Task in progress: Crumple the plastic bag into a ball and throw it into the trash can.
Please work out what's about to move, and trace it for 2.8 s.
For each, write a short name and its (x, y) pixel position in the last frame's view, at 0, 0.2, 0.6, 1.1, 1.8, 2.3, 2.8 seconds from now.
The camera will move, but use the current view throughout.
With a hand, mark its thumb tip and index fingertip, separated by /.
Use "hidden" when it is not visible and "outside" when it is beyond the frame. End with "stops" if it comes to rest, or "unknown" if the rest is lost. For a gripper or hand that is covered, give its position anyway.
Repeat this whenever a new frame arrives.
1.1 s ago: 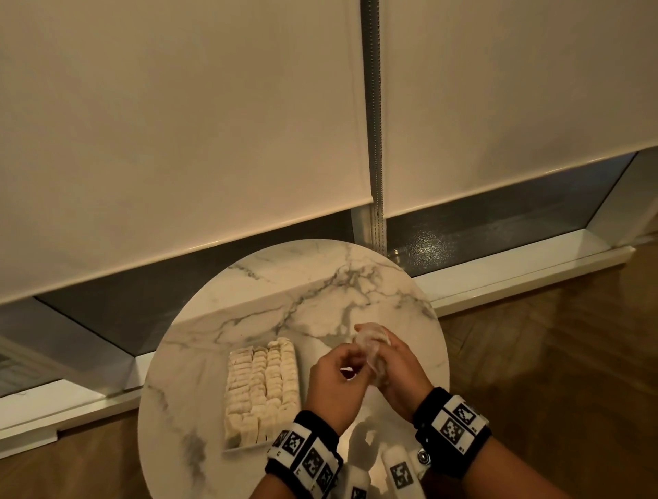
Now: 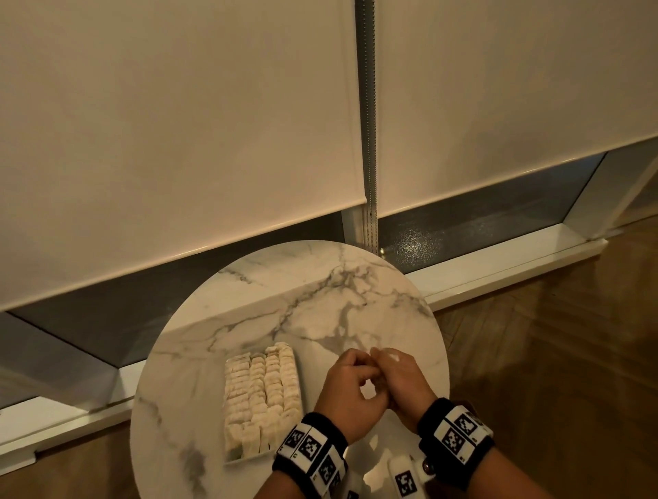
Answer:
clear plastic bag: (382, 366) (373, 362) (329, 358) hidden hidden (378, 401) (494, 432)
left hand: (391, 389)/(395, 383) (377, 381)/(375, 362) (340, 375)/(346, 376) (307, 375)/(311, 343) (285, 377)/(294, 369) (365, 401)/(369, 389) (426, 411)/(406, 358)
right hand: (371, 349)/(372, 370) (368, 346)/(372, 365) (331, 329)/(332, 364) (315, 345)/(303, 346) (291, 351)/(276, 367) (384, 385)/(374, 388) (490, 429)/(493, 431)

